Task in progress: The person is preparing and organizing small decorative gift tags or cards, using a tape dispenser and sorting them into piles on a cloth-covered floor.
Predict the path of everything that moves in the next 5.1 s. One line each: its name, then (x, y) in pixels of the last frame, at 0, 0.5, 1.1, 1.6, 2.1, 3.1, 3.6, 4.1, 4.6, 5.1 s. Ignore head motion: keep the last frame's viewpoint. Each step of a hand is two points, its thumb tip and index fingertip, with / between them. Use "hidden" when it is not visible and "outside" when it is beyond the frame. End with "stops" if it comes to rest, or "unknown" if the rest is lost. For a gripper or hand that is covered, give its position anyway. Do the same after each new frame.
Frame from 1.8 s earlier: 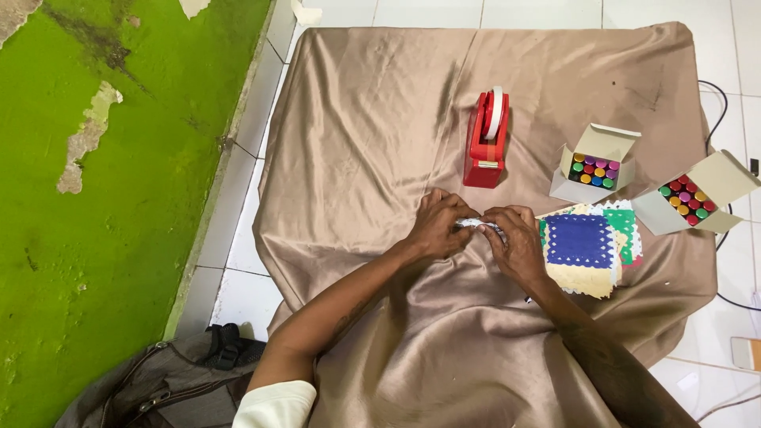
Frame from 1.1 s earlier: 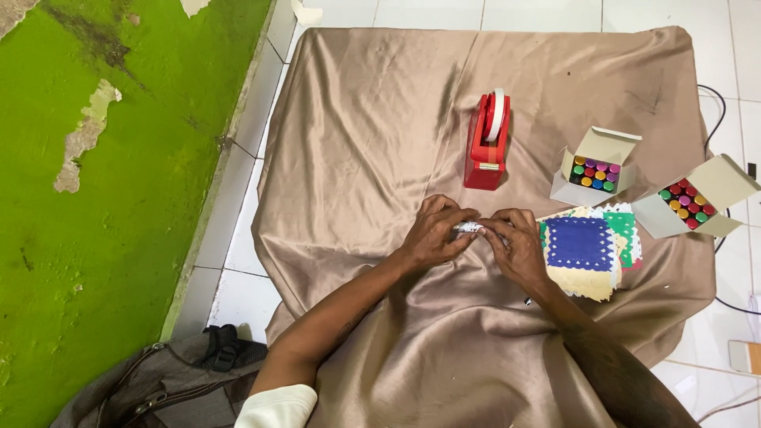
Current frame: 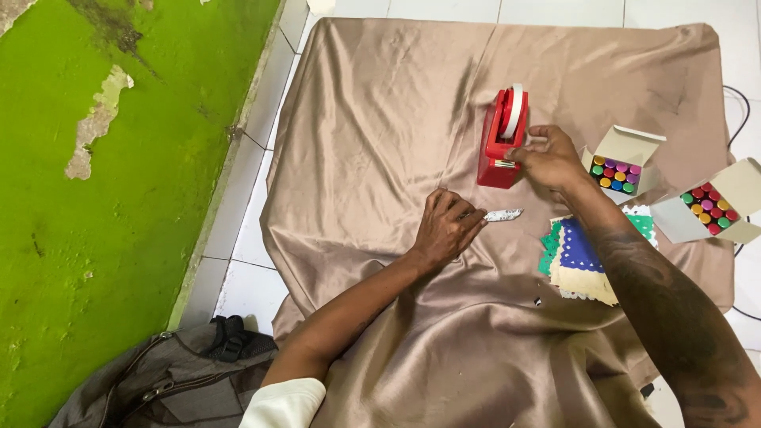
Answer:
strip of clear tape: hidden hidden (507, 179) (505, 179) (505, 185) (500, 216) hidden hidden hidden hidden
right hand: (514, 155)/(532, 133) (516, 146)/(540, 128) (504, 188)/(528, 169) (501, 193)/(523, 165) (503, 195)/(524, 166) (502, 220)/(523, 197) (501, 218)/(523, 202) (498, 218)/(520, 201) (497, 221)/(520, 203) (498, 229)/(520, 213)

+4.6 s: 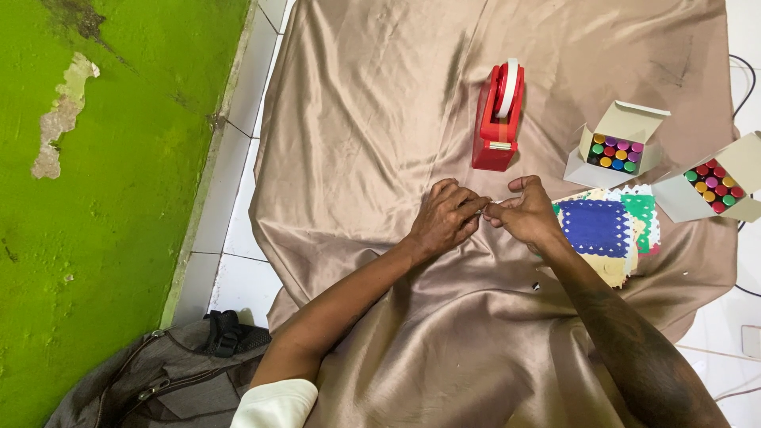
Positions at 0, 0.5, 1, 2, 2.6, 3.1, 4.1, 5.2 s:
white paper-wrapped tube: (483, 209) (486, 207) (489, 206) (492, 207) (492, 203) (497, 192) (499, 193) (495, 216)
left hand: (477, 213)/(486, 202) (479, 214)/(481, 199) (481, 212)/(482, 202) (484, 205)/(482, 202) (486, 216)/(486, 192) (497, 223)/(484, 191) (501, 221)/(502, 204) (488, 221)/(490, 213)
right hand: (489, 208)/(513, 189) (490, 216)/(513, 199) (495, 216)/(490, 194) (497, 213)/(493, 207) (499, 206)/(495, 200) (513, 195)/(511, 189) (504, 193)/(503, 190) (502, 216)/(500, 214)

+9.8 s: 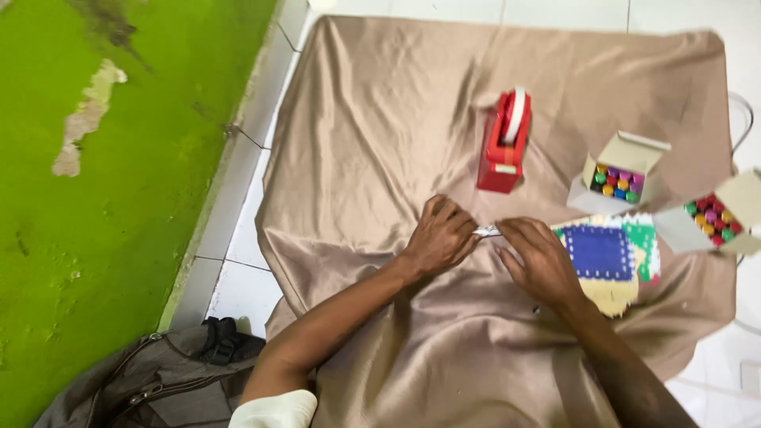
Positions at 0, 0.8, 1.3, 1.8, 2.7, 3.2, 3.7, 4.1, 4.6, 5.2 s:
white paper-wrapped tube: (483, 232) (339, 193) (321, 188) (318, 184) (325, 190) stops
blue perforated paper square: (598, 253) (598, 253) (598, 253) (598, 253) (606, 243) (477, 235) (473, 232) (469, 227) stops
small clear bottle with green cap: (598, 180) (598, 180) (598, 180) (598, 180) (598, 180) hidden hidden hidden (600, 172) (472, 236)
left hand: (479, 234)/(473, 230) (338, 196)/(337, 196) (318, 199)/(313, 195) (352, 188)/(342, 177) (473, 225)/(468, 215) (471, 232)/(470, 225) (459, 221)/(458, 203) (435, 204)/(441, 199) (456, 232)/(442, 203) (449, 234)/(457, 216)
right hand: (499, 249)/(496, 228) (554, 226)/(559, 207) (656, 189)/(655, 174) (733, 218)/(725, 208) (619, 243)/(620, 225) (590, 191)/(583, 181) (595, 175)/(597, 169) (596, 175)/(598, 166) (600, 177)/(607, 165) (495, 238)/(494, 224)

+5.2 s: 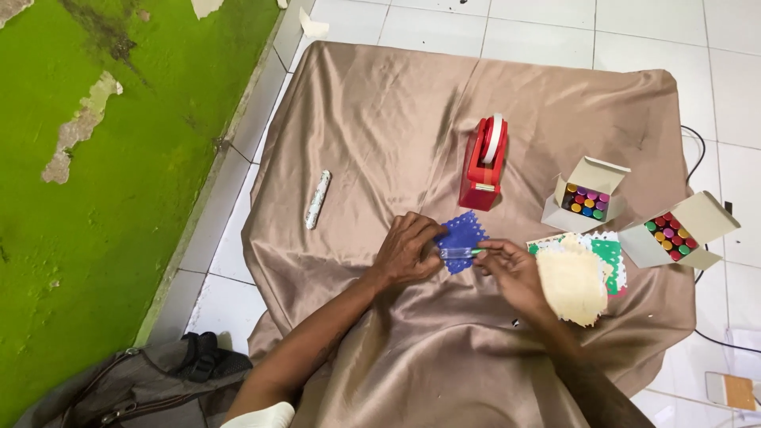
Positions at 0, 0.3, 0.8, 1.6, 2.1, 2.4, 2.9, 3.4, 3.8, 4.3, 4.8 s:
left hand: (437, 250)/(445, 232) (439, 257)/(447, 243) (447, 261)/(454, 249) (453, 263)/(456, 251) (456, 260)/(457, 253) (455, 256)/(458, 251) (456, 258)/(456, 248) (455, 257)/(457, 248) (455, 253)/(458, 245) (459, 251)/(461, 239) (459, 242)/(454, 238)
right hand: (481, 256)/(480, 243) (474, 268)/(469, 255) (467, 266)/(463, 260) (465, 257)/(463, 255) (467, 267)/(469, 252) (464, 266)/(459, 256) (464, 262)/(460, 253) (466, 258)/(466, 249) (467, 255)/(465, 247) (475, 248)/(470, 245) (472, 248)/(469, 240)

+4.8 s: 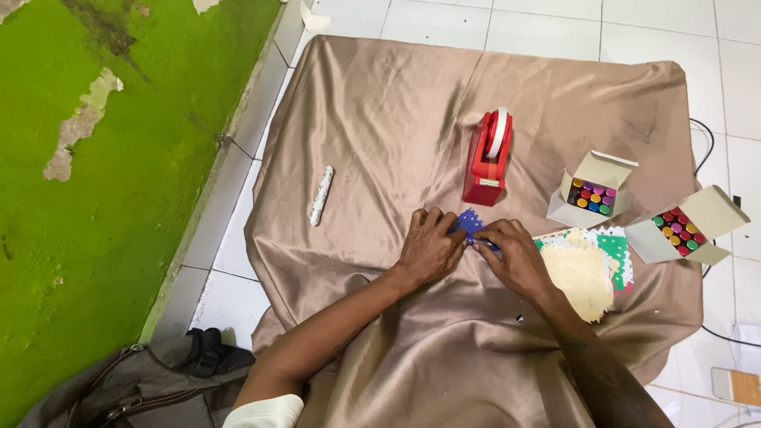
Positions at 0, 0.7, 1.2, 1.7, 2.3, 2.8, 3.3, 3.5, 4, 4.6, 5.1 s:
left hand: (464, 241)/(459, 237) (463, 236)/(462, 231) (464, 253)/(461, 243) (465, 255)/(460, 251) (466, 259)/(463, 251) (461, 257)/(458, 250) (462, 254)/(464, 241) (463, 251)/(461, 244) (461, 245)/(462, 236) (462, 239)/(458, 230) (463, 245)/(455, 231)
right hand: (477, 247)/(474, 239) (476, 244)/(472, 233) (476, 260)/(477, 247) (476, 267)/(476, 253) (474, 265)/(476, 256) (474, 265)/(474, 255) (478, 251)/(476, 253) (477, 251)/(476, 251) (479, 249)/(475, 244) stops

